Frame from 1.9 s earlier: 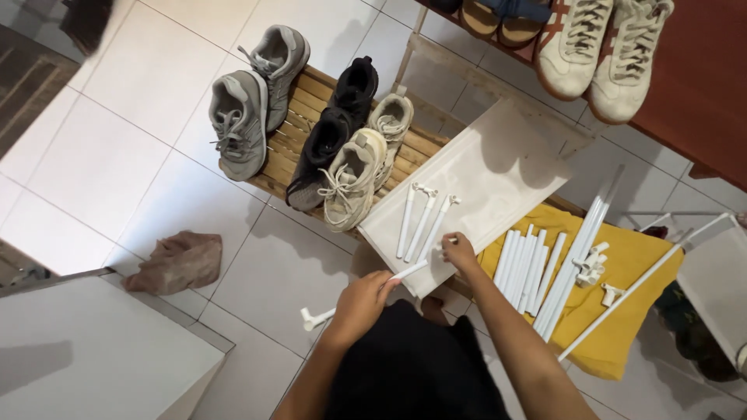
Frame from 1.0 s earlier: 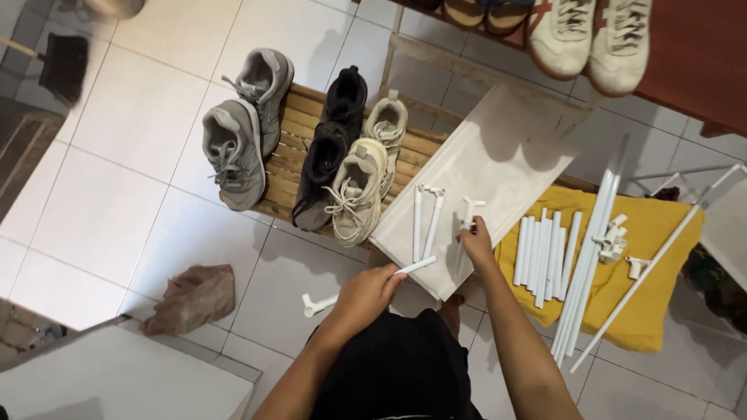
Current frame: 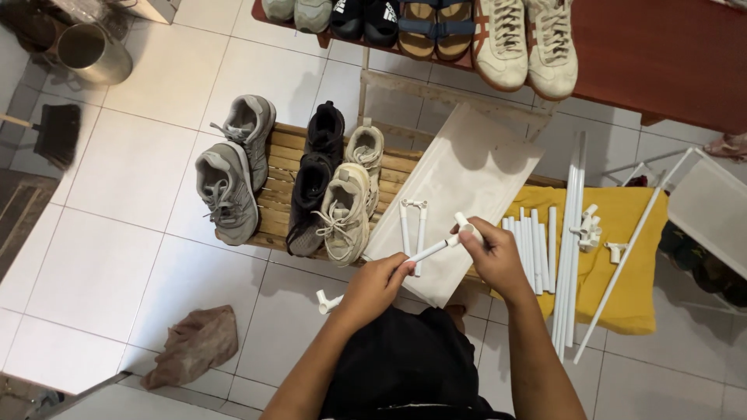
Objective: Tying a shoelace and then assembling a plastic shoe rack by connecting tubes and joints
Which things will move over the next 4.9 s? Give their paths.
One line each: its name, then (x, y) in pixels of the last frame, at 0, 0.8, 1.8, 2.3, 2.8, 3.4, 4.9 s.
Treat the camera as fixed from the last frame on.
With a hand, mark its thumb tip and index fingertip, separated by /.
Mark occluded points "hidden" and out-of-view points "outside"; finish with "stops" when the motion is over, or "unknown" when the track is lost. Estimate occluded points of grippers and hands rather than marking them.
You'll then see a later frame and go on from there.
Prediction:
white tube assembly with corner joint: (403, 265) (412, 260) (461, 241) (534, 246) (603, 263) (626, 255) (634, 257)
short white tube with joint: (467, 228) (454, 218) (443, 151) (473, 186) (566, 200) (594, 202) (602, 206)
left hand: (410, 265)/(410, 276) (418, 258)/(416, 274) (476, 229)/(485, 226) (557, 245)/(561, 231) (546, 280)/(543, 274) (507, 302)/(500, 305) (522, 314)/(510, 313)
right hand: (460, 232)/(454, 237) (447, 222)/(451, 233) (463, 284)/(465, 262) (554, 298)/(551, 283) (628, 309)/(623, 293) (637, 284)/(625, 280) (660, 270)/(651, 265)

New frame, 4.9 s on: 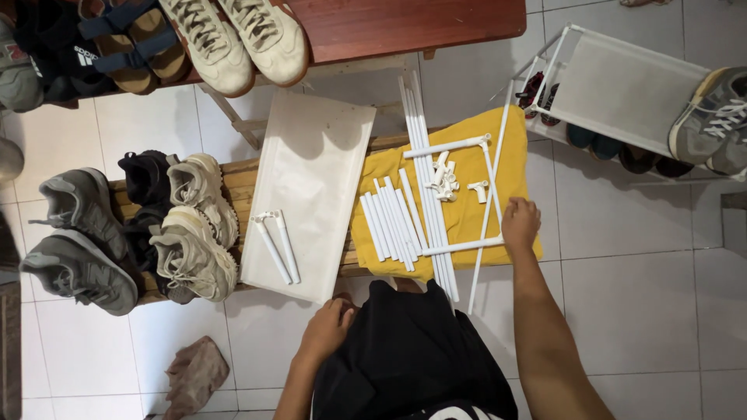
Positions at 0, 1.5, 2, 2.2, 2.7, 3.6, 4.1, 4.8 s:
medium white plastic tube: hidden (397, 210) (397, 210) (399, 214) (382, 244) (341, 302) (294, 290) (204, 315)
short white tube with joint: (288, 247) (288, 247) (288, 247) (288, 247) (288, 247) (295, 249) (261, 268) (178, 295)
left hand: (352, 310)/(350, 309) (326, 326)/(328, 330) (286, 344)/(296, 346) (281, 347)/(291, 351) (265, 310)/(271, 315) (296, 231)/(290, 226) (269, 247)/(270, 249) (173, 253)/(201, 278)
right hand: (512, 202)/(509, 198) (402, 245)/(400, 241) (404, 238)/(401, 235) (400, 234)/(400, 234) (384, 243)/(391, 249) (350, 307)/(358, 303) (306, 298)/(312, 288) (233, 328)/(228, 308)

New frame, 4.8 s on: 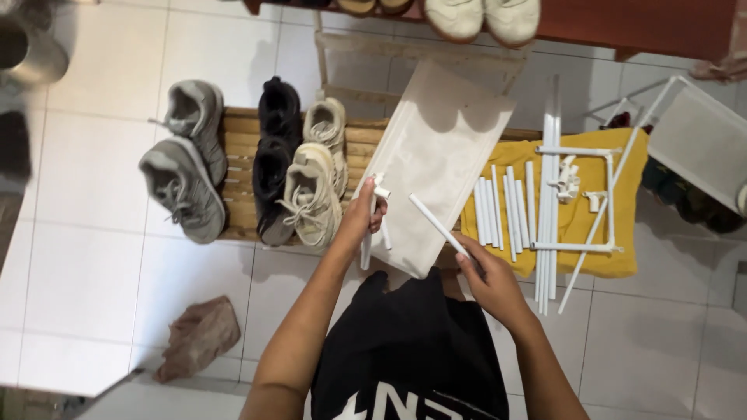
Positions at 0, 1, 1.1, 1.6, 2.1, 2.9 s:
medium white plastic tube: (449, 237) (354, 248) (353, 248) (344, 253) (332, 271) (318, 259)
short white tube with joint: (370, 222) (310, 226) (298, 232) (290, 237) (282, 243) (246, 287)
left hand: (371, 180)/(385, 212) (304, 213)/(317, 247) (298, 218)/(302, 254) (293, 225)/(292, 257) (282, 244)/(283, 268) (235, 237)/(250, 262)
right hand: (459, 260)/(450, 239) (395, 271)/(378, 248) (398, 273)/(378, 247) (398, 281)/(374, 256) (372, 287)/(361, 272) (410, 265)/(400, 254)

